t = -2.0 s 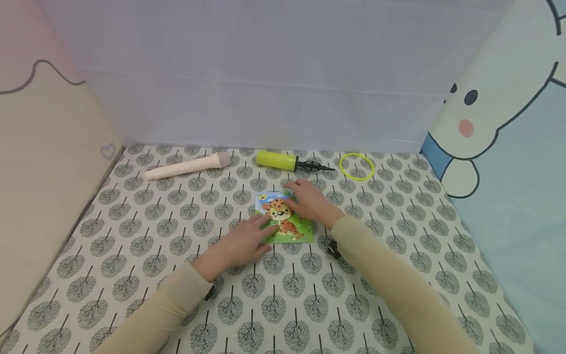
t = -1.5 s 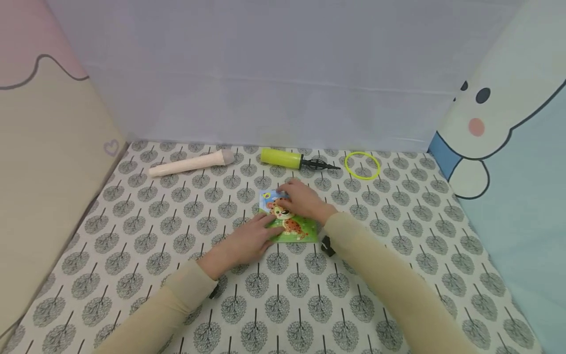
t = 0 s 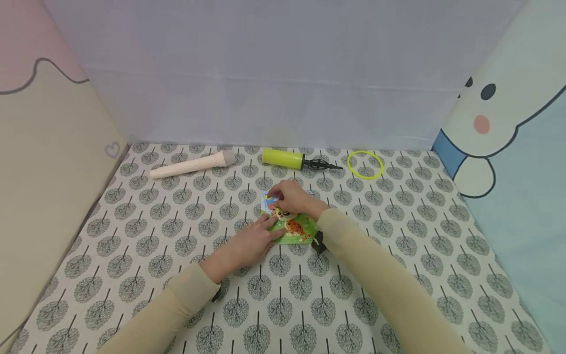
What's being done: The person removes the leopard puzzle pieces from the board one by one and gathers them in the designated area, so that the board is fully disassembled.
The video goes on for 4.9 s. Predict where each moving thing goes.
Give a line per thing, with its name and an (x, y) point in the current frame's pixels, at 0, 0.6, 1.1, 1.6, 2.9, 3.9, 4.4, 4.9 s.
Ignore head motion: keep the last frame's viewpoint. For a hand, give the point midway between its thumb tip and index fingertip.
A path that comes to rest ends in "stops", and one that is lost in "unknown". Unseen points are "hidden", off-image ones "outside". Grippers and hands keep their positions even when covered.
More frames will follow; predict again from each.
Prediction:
puzzle piece with sun and leopard ear: (272, 202) (272, 201) (272, 201) (271, 201) (320, 199) (324, 200) (324, 201) hidden
right hand: (268, 202) (269, 201) (269, 198) (270, 194) (319, 188) (323, 191) (321, 190) (299, 193)

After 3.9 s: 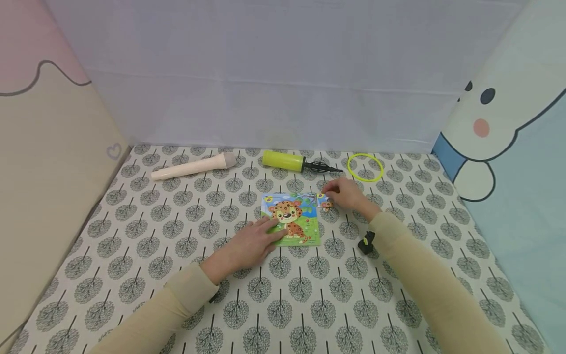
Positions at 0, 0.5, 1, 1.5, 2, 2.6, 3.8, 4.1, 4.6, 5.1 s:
right hand: (323, 193) (321, 192) (299, 195) (289, 199) (282, 200) (279, 201) (279, 200) (280, 199) stops

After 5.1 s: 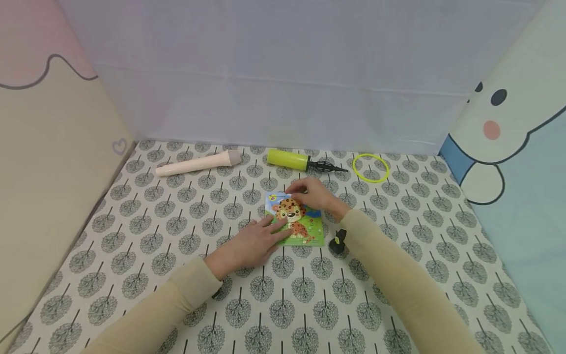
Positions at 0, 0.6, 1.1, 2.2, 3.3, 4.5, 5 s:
puzzle piece with spotted leopard forehead: (293, 203) (297, 200) (315, 200) (348, 200) (348, 201) hidden (353, 199)
right hand: (287, 195) (295, 191) (314, 191) (347, 193) (345, 193) (308, 193) (297, 195)

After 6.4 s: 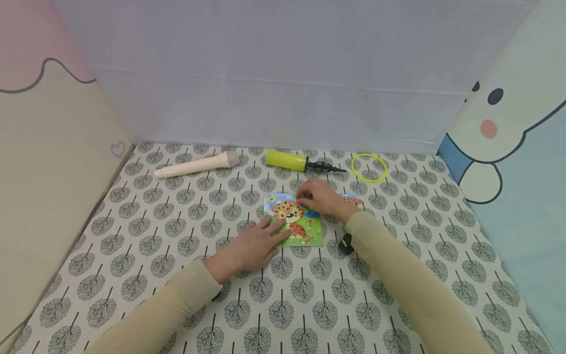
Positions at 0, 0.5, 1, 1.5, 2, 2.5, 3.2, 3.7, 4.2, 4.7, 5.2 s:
puzzle piece with green trees and blue water: hidden hidden hidden hidden hidden hidden (309, 203) (310, 202) (315, 202) (336, 202) (358, 203)
right hand: (295, 201) (295, 202) (295, 201) (295, 202) (294, 200) (294, 201) (298, 197) (302, 195) (308, 194) (329, 194) (350, 195)

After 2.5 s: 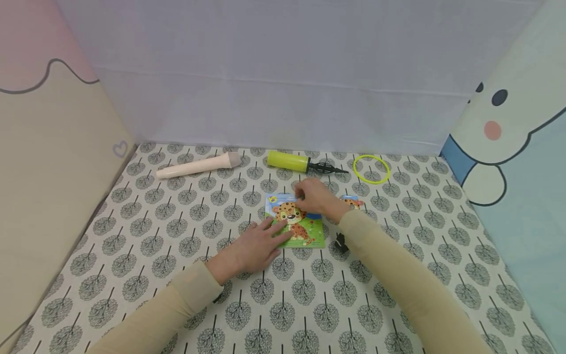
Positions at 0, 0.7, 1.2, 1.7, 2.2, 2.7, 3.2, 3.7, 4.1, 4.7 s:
puzzle piece with green trees and blue water: hidden (311, 205) (312, 204) (317, 203) (337, 204) (360, 204) (377, 204) stops
right hand: (296, 202) (299, 198) (304, 197) (310, 195) (331, 195) (352, 196) (368, 196) stops

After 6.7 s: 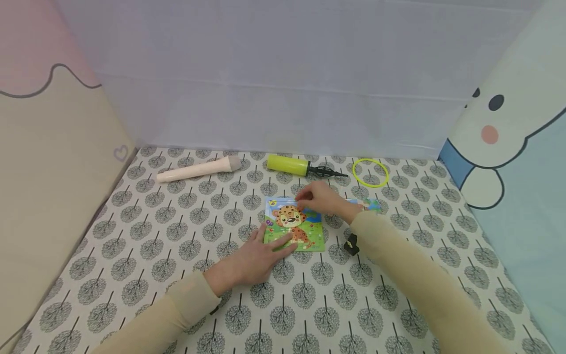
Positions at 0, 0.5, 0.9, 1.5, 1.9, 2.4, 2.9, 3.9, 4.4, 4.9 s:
puzzle piece with leopard cheek: (277, 221) (277, 221) (277, 221) (277, 221) (277, 221) (277, 219) (278, 218) (279, 218) (291, 214) (322, 211)
right hand: (295, 202) (280, 209) (273, 215) (271, 218) (272, 217) (272, 216) (273, 215) (273, 214) (282, 204) (314, 202)

